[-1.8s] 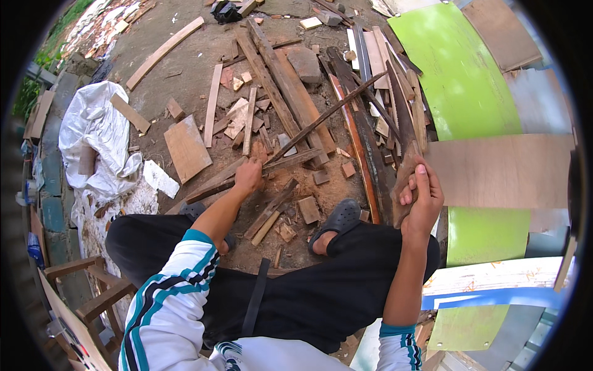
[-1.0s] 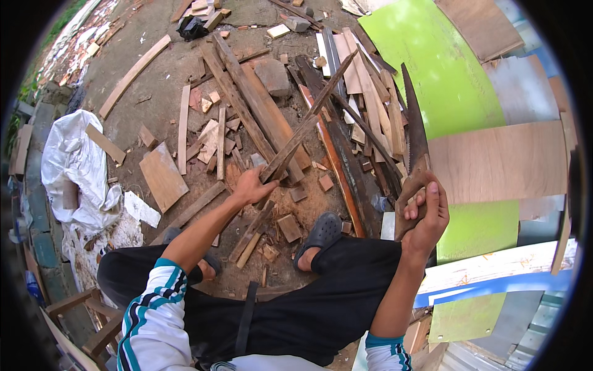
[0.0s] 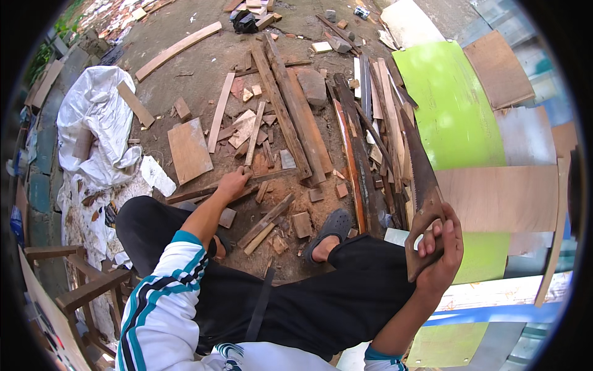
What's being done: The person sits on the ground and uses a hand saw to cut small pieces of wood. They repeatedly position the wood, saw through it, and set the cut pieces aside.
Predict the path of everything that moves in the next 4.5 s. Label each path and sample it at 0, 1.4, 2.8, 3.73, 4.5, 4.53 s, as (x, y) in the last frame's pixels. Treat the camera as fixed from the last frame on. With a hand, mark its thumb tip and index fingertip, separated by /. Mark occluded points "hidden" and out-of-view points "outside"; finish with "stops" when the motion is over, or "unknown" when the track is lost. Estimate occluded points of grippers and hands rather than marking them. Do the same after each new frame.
hand saw with wooden handle: (423, 190) (324, 163) (306, 201) (289, 209) (284, 206) (285, 206)
weathered brown wooden batten: (239, 184) (253, 177) (256, 176) (266, 177) stops
left hand: (245, 186)/(249, 176) (242, 186)/(248, 175) (242, 191)/(244, 175) (264, 175)/(259, 176) stops
right hand: (449, 221)/(443, 206) (345, 181)/(342, 179) (313, 226)/(319, 212) (299, 234)/(303, 220) (295, 239)/(298, 224) (296, 239)/(299, 224)

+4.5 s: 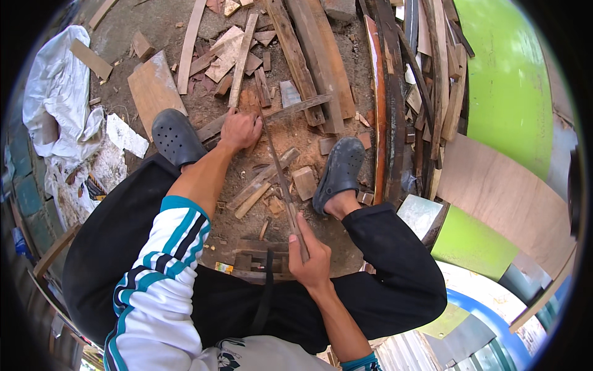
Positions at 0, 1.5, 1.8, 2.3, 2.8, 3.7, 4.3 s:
hand saw with wooden handle: (284, 185) (281, 174) (276, 156) (280, 156) (283, 156) (284, 179) (286, 167)
left hand: (260, 120)/(254, 122) (261, 116)/(253, 119) (261, 116)/(252, 120) (258, 115)/(254, 113) (263, 117)/(224, 106) stops
right hand: (295, 237)/(301, 214) (290, 217)/(296, 195) (287, 198)/(291, 179) (283, 182)/(289, 165) (287, 176)/(293, 158) (300, 223)/(304, 206) (298, 206)/(303, 190)

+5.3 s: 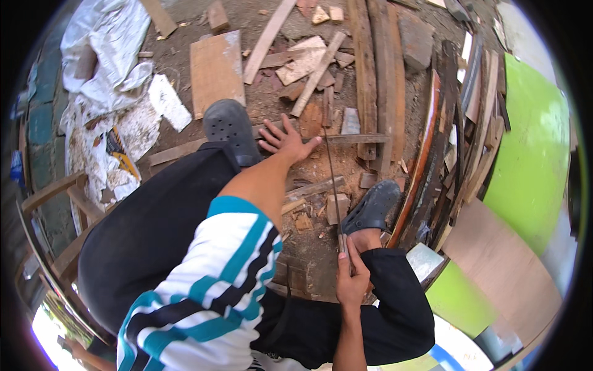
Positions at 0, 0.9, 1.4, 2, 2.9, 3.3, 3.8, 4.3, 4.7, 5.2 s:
hand saw with wooden handle: (335, 199) (333, 203) (333, 201) (330, 175) (331, 196) (331, 189) (334, 216) (334, 220) (330, 208) (329, 194)
right hand: (342, 248)/(347, 233) (338, 254)/(343, 240) (336, 246)/(343, 232) (334, 217)/(341, 204) (331, 229)/(338, 216) (330, 222)/(336, 208) (334, 250)/(340, 235) (332, 254)/(339, 238) (328, 241)/(334, 227) (329, 226)/(335, 213)

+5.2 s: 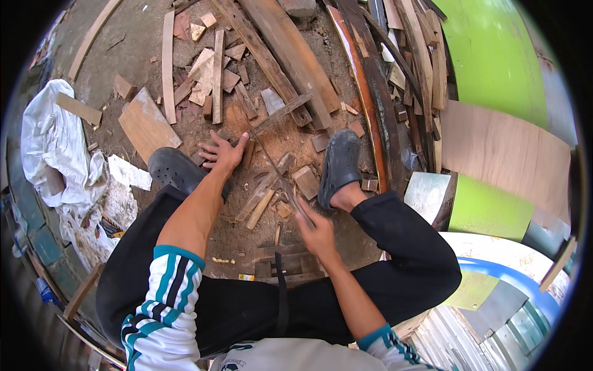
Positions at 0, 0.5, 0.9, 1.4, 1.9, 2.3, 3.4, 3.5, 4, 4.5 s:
hand saw with wooden handle: (282, 178) (273, 161) (296, 201) (283, 204) (279, 200) (269, 181) (264, 174) (268, 185) (274, 182) (276, 193)
right hand: (295, 207)/(298, 192) (284, 185)/(288, 172) (312, 244)/(318, 221) (302, 245)/(307, 215) (298, 238)/(296, 210) (296, 224)/(290, 192) (295, 222)/(288, 187) (294, 227)/(285, 194) (302, 228)/(295, 194) (301, 238)/(292, 203)

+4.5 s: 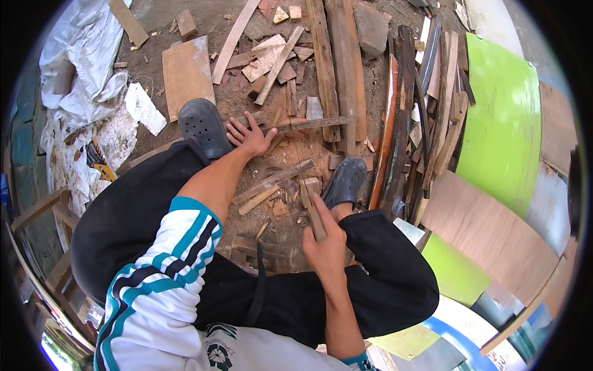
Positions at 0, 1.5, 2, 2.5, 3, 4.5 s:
hand saw with wooden handle: (305, 185) (307, 202) (298, 167) (299, 166) (351, 250) (324, 230)
right hand: (313, 232)/(317, 199) (312, 236)/(319, 209) (300, 206)/(305, 181) (298, 196)/(307, 171) (344, 281)/(363, 259) (320, 269)/(337, 245)

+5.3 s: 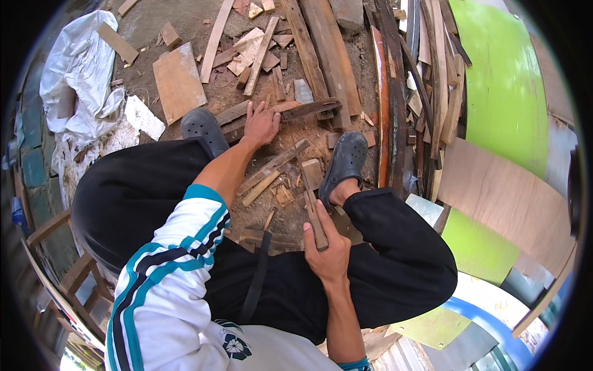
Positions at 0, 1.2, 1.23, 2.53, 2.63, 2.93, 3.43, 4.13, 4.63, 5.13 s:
hand saw with wooden handle: (305, 184) (298, 168) (298, 168) (297, 163) (300, 156) (298, 150) (298, 171) (295, 159) (298, 170) (291, 150)
left hand: (278, 115)/(273, 112) (275, 117)/(269, 118) (275, 117)/(269, 117) (277, 115)/(271, 116) (276, 115)/(271, 115) (271, 110)/(240, 102) (276, 122)/(238, 111) stops
right hand: (309, 225)/(321, 200) (304, 220)/(313, 194) (302, 217)/(312, 191) (303, 200)/(312, 179) (304, 188)/(312, 169) (310, 180)/(314, 165) (314, 213)/(318, 191) (311, 204)/(313, 184) (312, 211)/(316, 192) (305, 190)/(308, 172)

